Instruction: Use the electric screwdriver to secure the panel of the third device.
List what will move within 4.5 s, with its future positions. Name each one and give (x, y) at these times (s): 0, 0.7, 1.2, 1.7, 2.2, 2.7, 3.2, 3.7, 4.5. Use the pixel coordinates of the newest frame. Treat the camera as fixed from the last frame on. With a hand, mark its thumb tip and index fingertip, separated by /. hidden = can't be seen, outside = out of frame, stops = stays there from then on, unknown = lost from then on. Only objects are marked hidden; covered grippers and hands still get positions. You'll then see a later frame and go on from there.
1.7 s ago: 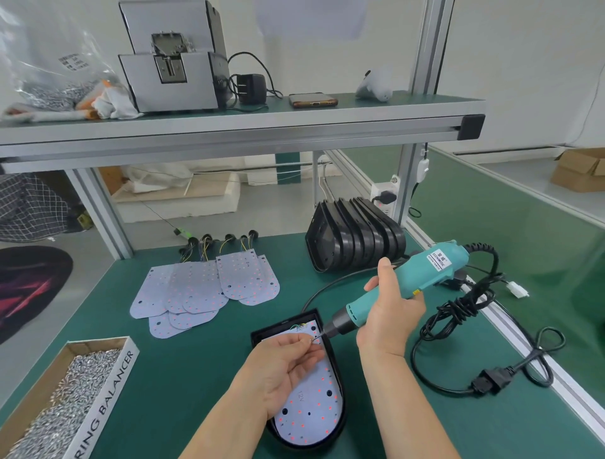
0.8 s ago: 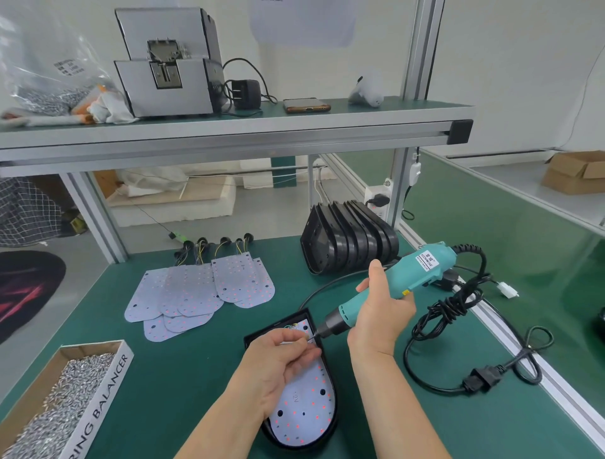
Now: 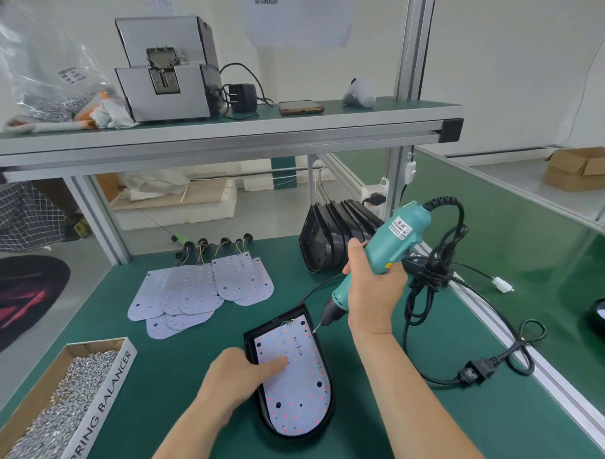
teal electric screwdriver: (378, 257) (349, 255) (348, 255) (348, 254) (346, 252) (402, 278) (434, 291) (420, 292) (412, 293)
black casing with fitted LED panel: (290, 374) (307, 374) stops
left hand: (288, 359)/(246, 369) (297, 365)/(293, 356) (299, 364)/(298, 354) (300, 362)/(295, 356) (295, 358)/(286, 358) (236, 369)/(246, 356) (298, 377)/(307, 372) (301, 396)/(313, 379) (299, 390)/(309, 374)
right hand: (354, 242)/(357, 255) (323, 252)/(339, 271) (322, 253)/(338, 270) (321, 254)/(333, 271) (316, 247)/(330, 262) (372, 263)/(373, 282) (396, 263)/(398, 286) (382, 265)/(380, 290) (373, 270)/(375, 290)

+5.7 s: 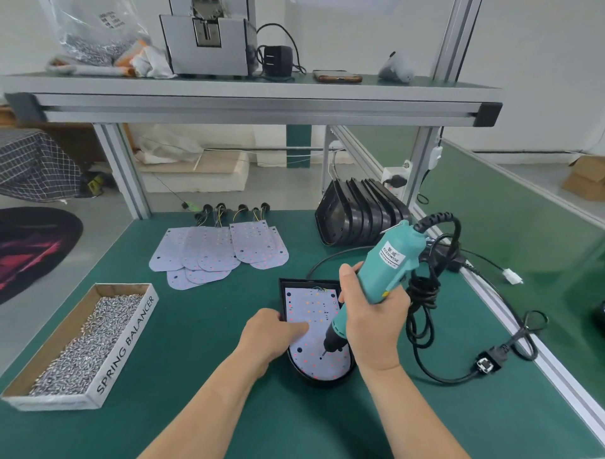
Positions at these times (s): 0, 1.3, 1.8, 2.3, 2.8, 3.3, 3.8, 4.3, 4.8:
teal electric screwdriver: (380, 276) (412, 250) (428, 213) (418, 216) (424, 214) (405, 192) (333, 207) (326, 210) (318, 216)
left hand: (304, 324)/(289, 333) (251, 324)/(259, 312) (296, 299)/(305, 299) (304, 301)/(313, 303) (308, 298)/(314, 295) (278, 284)/(275, 297) (299, 310)/(297, 321) (298, 310)/(293, 317) (297, 310)/(288, 321)
right hand: (346, 266)/(351, 281) (378, 232)/(377, 251) (397, 193)/(397, 208) (387, 198)/(389, 214) (394, 198)/(393, 213) (371, 182)/(367, 202) (309, 202)/(316, 225) (302, 208)/(312, 229) (295, 216)/(310, 236)

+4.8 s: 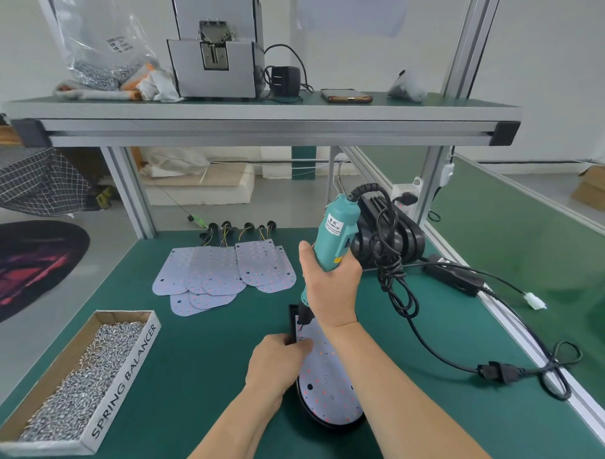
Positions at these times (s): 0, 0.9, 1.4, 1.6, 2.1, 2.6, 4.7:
teal electric screwdriver: (330, 246) (470, 310) (472, 334) stops
black casing with fitted LED panel: (324, 370) (318, 353) (316, 341) (316, 338) (315, 335) (321, 336) outside
left hand: (306, 341)/(297, 353) (299, 335)/(293, 343) (292, 330)/(287, 338) (292, 329)/(284, 339) (291, 328)/(281, 339) (292, 328)/(285, 343) (302, 315)/(311, 340)
right hand: (304, 243)/(320, 264) (456, 290)/(499, 295) (459, 287)/(459, 257) (455, 272)/(445, 265) (453, 272)/(449, 268) (458, 253)/(454, 248) outside

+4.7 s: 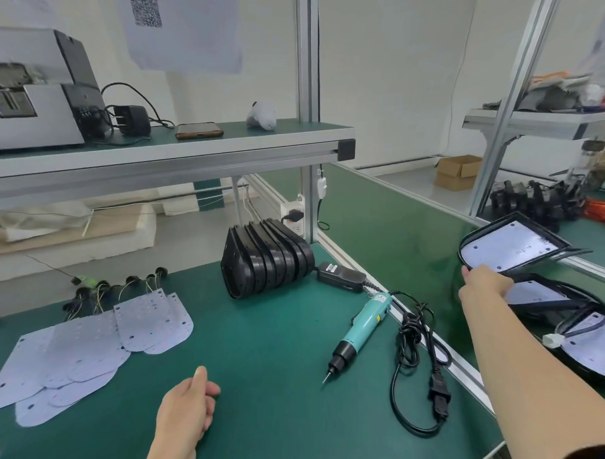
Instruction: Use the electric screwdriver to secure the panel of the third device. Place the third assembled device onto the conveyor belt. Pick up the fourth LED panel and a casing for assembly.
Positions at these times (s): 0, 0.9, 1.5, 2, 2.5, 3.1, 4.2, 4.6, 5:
black casing with fitted LED panel: (510, 245) (480, 274) (441, 298) stops
white LED panel with cable: (147, 320) (147, 320) (147, 320) (147, 320) (147, 320) (147, 318) (102, 319) (126, 370) (155, 429)
black plastic casing: (237, 263) (237, 263) (237, 263) (237, 263) (237, 263) (229, 274) (206, 341) (202, 409) outside
left hand: (200, 367)/(216, 391) (200, 369)/(215, 390) (200, 374)/(215, 391) (124, 416)/(143, 392) outside (152, 318)/(112, 334) (98, 340)/(105, 312) (110, 383)/(127, 335) (138, 412)/(164, 362)
right hand: (469, 272)/(497, 268) (443, 284)/(455, 285) (299, 296)/(316, 267) (236, 358)/(233, 328) (240, 302)/(244, 268) (231, 305)/(238, 306) (265, 352)/(267, 313) (257, 340)/(243, 340) (185, 339)/(206, 269)

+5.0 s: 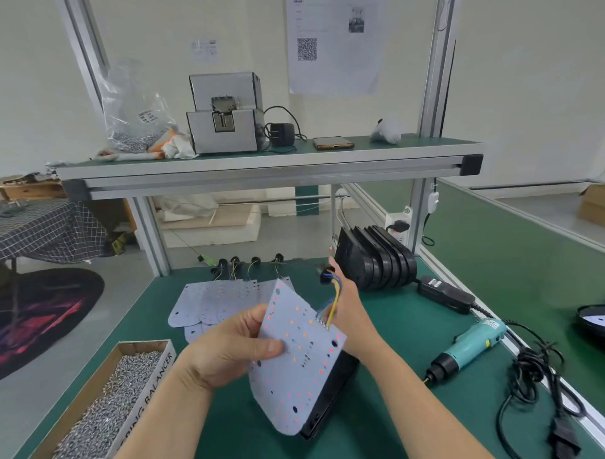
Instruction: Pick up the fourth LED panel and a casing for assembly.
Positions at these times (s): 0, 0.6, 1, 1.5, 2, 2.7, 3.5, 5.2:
white LED panel with cable: (296, 358) (278, 318) (271, 229) (274, 269) (240, 369) (247, 380) (225, 374) (219, 335)
black plastic casing: (333, 386) (333, 386) (333, 386) (333, 386) (333, 386) (303, 357) (276, 337) hidden
left hand: (287, 342)/(304, 312) (288, 290)/(304, 278) (276, 217)/(274, 213) (262, 257)/(282, 241) (259, 331)/(258, 360) (280, 356)/(272, 360) (257, 341)/(249, 355) unknown
right hand: (306, 308)/(326, 256) (278, 335)/(264, 309) (254, 333)/(252, 291) (317, 233)/(311, 246) (344, 257)/(333, 270) (358, 251)/(347, 258) (362, 233)/(349, 242) (317, 299)/(304, 281)

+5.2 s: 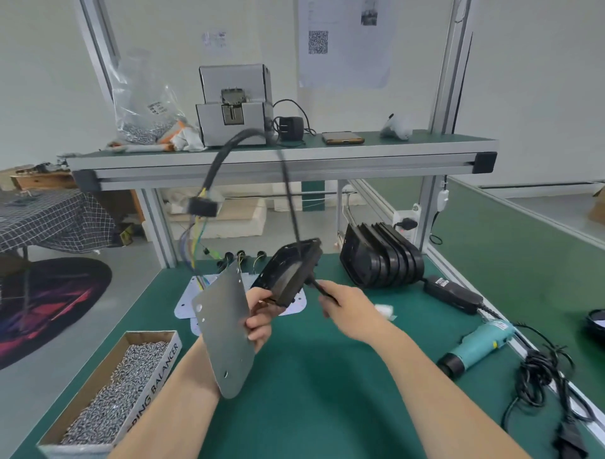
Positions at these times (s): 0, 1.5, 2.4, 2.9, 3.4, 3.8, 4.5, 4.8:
white LED panel with cable: (225, 328) (294, 315) (315, 331) (320, 338) (311, 369) (314, 379) (312, 366) (315, 368)
black plastic casing: hidden (257, 302) (287, 317) (300, 368) (308, 372) (309, 375) (289, 340) (293, 335)
right hand: (322, 295)/(310, 277) (329, 292)/(331, 292) (339, 302)/(344, 308) (329, 305)/(334, 304) (350, 292)/(332, 298) (308, 295)/(300, 280) (310, 312)/(305, 311) (310, 314)/(309, 291)

